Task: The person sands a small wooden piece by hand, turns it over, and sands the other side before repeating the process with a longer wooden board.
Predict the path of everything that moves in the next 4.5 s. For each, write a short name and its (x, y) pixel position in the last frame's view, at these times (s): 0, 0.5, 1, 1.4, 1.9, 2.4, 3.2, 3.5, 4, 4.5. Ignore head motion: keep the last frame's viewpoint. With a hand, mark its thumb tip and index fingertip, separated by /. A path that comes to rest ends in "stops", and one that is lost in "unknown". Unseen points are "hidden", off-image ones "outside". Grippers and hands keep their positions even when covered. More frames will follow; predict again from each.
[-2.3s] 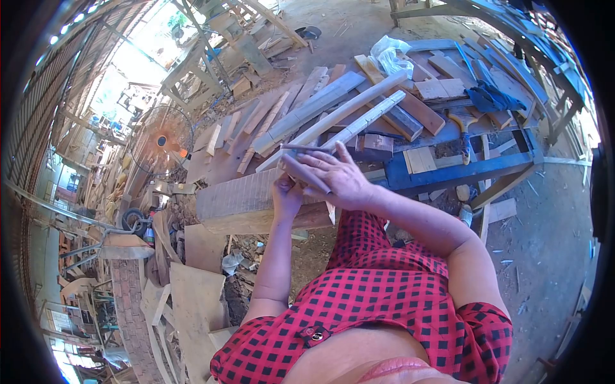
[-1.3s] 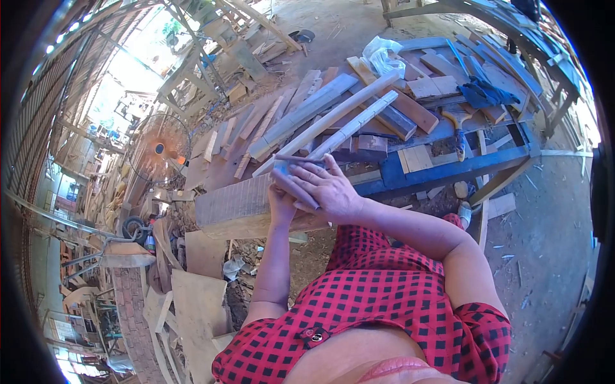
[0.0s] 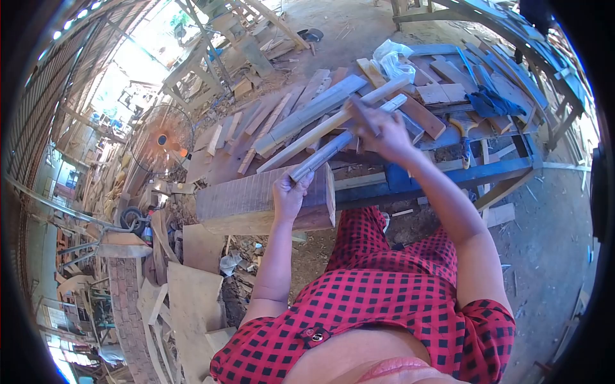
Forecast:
sanding block: (363, 115) (397, 104) (311, 168) (400, 102) (324, 159) (378, 115) (406, 103) (309, 169) (412, 106) (412, 108)
narrow grey wooden piece: (341, 141) (344, 148) (353, 142) (344, 147) (354, 139) (348, 143) (348, 143) (355, 141) (351, 142) (344, 143)
left hand: (310, 175)/(308, 169) (312, 185)/(295, 160) (304, 182)/(294, 169) (310, 184)/(299, 169) (312, 185)/(301, 167) (310, 184)/(298, 167) (310, 185)/(299, 168) (311, 184)/(296, 165) (311, 184)/(299, 167) (305, 179)/(294, 164)
right hand: (360, 134)/(357, 103) (388, 117)/(399, 106) (314, 190)/(308, 161) (392, 112)/(401, 100) (327, 178)/(320, 151) (369, 128)/(376, 107) (397, 113)/(407, 103) (310, 194)/(307, 162) (405, 116)/(410, 102) (404, 119)/(410, 103)

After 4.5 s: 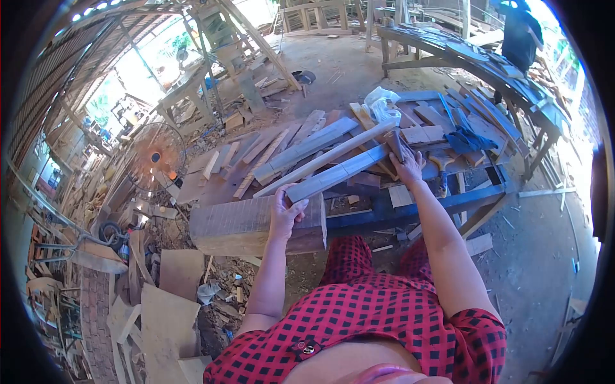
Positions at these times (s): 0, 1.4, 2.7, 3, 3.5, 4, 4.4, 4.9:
sanding block: (397, 146) (318, 184) (389, 141) (327, 174) (379, 150) (321, 183) (361, 160) (360, 158)
right hand: (390, 155)/(396, 142) (321, 205)/(312, 179) (382, 149)/(390, 140) (321, 192)/(321, 166) (373, 160)/(378, 147) (318, 199)/(315, 175) (356, 175)/(359, 155) (355, 170)/(360, 150)

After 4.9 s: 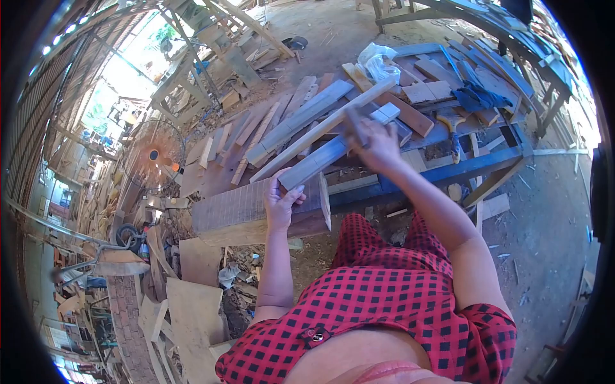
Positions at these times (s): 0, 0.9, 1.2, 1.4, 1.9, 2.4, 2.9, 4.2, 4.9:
sanding block: (357, 127) (389, 104) (316, 158) (299, 182) (391, 108) (305, 180) (390, 106) (352, 138) (386, 109)
narrow grey wooden piece: (335, 149) (335, 148) (345, 140) (344, 142) (336, 148) (345, 142) (335, 145) (330, 156) (327, 149)
left hand: (301, 187)/(292, 171) (301, 187)/(292, 171) (301, 187)/(292, 171) (295, 188)/(284, 174) (302, 188)/(291, 170) (298, 188)/(285, 172) (293, 181)/(290, 169) (297, 183)/(296, 176) (290, 176)/(289, 169)
right hand: (352, 142)/(356, 118) (378, 115)/(387, 103) (315, 179)/(313, 152) (305, 203)/(295, 178) (383, 119)/(393, 108) (310, 202)/(299, 175) (384, 117)/(392, 103) (342, 155)/(344, 126) (374, 124)/(383, 105)

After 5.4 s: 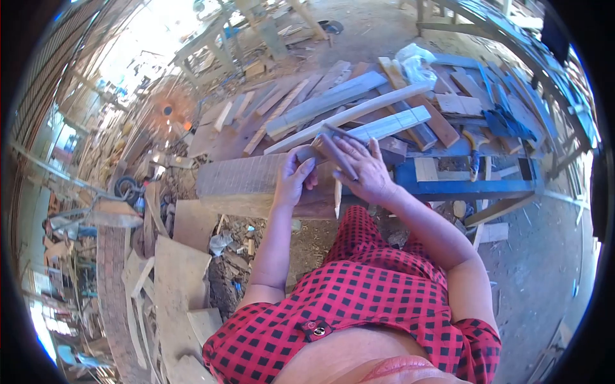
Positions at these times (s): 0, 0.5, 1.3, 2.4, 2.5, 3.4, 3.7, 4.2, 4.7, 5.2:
sanding block: (337, 151) (415, 111) (428, 112) (442, 140) (442, 140) (444, 151) (445, 147) (447, 142) (449, 136) (446, 137)
narrow grey wooden piece: (365, 132) (355, 139) (361, 136) (339, 103) (341, 104) (349, 101) stops
blue cloth: (506, 125) (506, 125) (506, 125) (506, 125) (506, 125) (506, 125) (519, 133) (544, 129) (490, 98) (469, 95)
left hand: (309, 158)/(311, 150) (311, 158)/(312, 150) (310, 154)/(311, 149) (288, 111)/(288, 117) (292, 114)/(287, 116) (503, 131)/(513, 106) (506, 134)/(510, 118) (525, 127)/(530, 112) (474, 86)/(489, 85) (481, 104)/(498, 94)
right hand: (337, 173)/(336, 141) (401, 121)/(412, 107) (419, 125)/(427, 108) (431, 154)/(441, 135) (431, 154)/(441, 134) (436, 153)/(441, 138) (437, 158)/(436, 145) (438, 153)/(439, 141) (438, 151)/(447, 128) (437, 152)/(446, 131)

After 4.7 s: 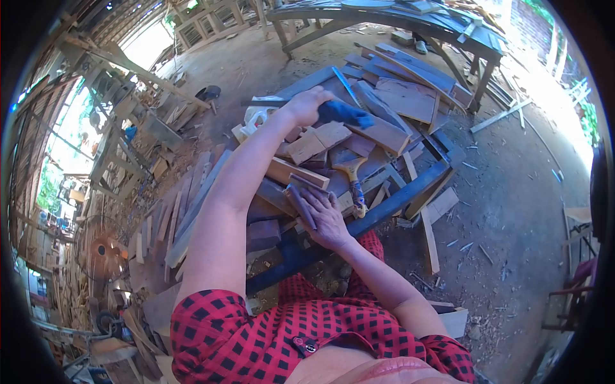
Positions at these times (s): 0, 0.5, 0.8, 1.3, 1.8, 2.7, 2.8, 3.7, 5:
sanding block: (305, 198) (303, 199) (304, 202) (306, 206) (302, 207) (328, 165) (326, 164) (240, 211) (199, 262)
blue cloth: (344, 113) (321, 122) stops
wide brown wooden board: (373, 128) (373, 128) (373, 128) (346, 90) (254, 67) (239, 184) (236, 192) (235, 220) (241, 216)
left hand: (317, 115)/(334, 100) (334, 130)/(352, 101) (393, 154)/(410, 128) (391, 106)/(397, 86) (188, 6)/(171, 22) (165, 213)/(175, 211) (167, 222)/(175, 219) (182, 254)/(195, 241) (187, 257)/(196, 244)
right hand: (300, 219)/(298, 192) (301, 220)/(300, 193) (305, 221)/(302, 206) (302, 220)/(300, 196) (298, 222)/(296, 198) (324, 171)/(324, 171) (324, 169)/(325, 172) (237, 229)/(236, 201) (208, 282)/(194, 257)

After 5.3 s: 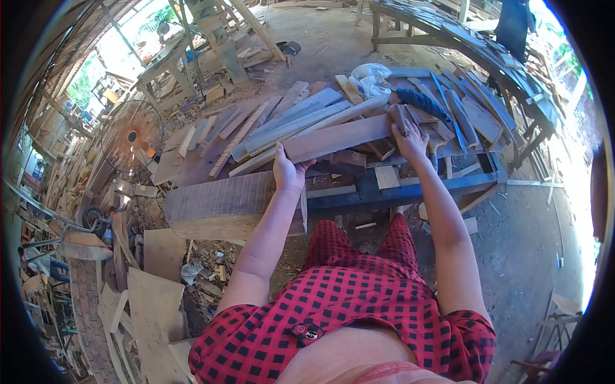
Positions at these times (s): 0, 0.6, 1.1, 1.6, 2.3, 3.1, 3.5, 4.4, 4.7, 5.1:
sanding block: (400, 119) (340, 148) (336, 133) (377, 116) (302, 152) (305, 163) (392, 123) (372, 115) (394, 113) (307, 162)
right hand: (389, 128)/(398, 116) (336, 166)/(335, 137) (327, 146)/(333, 124) (365, 124)/(374, 112) (301, 170)/(300, 145) (306, 184)/(305, 155) (382, 132)/(392, 120) (362, 125)/(373, 112) (384, 122)/(396, 117) (306, 186)/(304, 158)

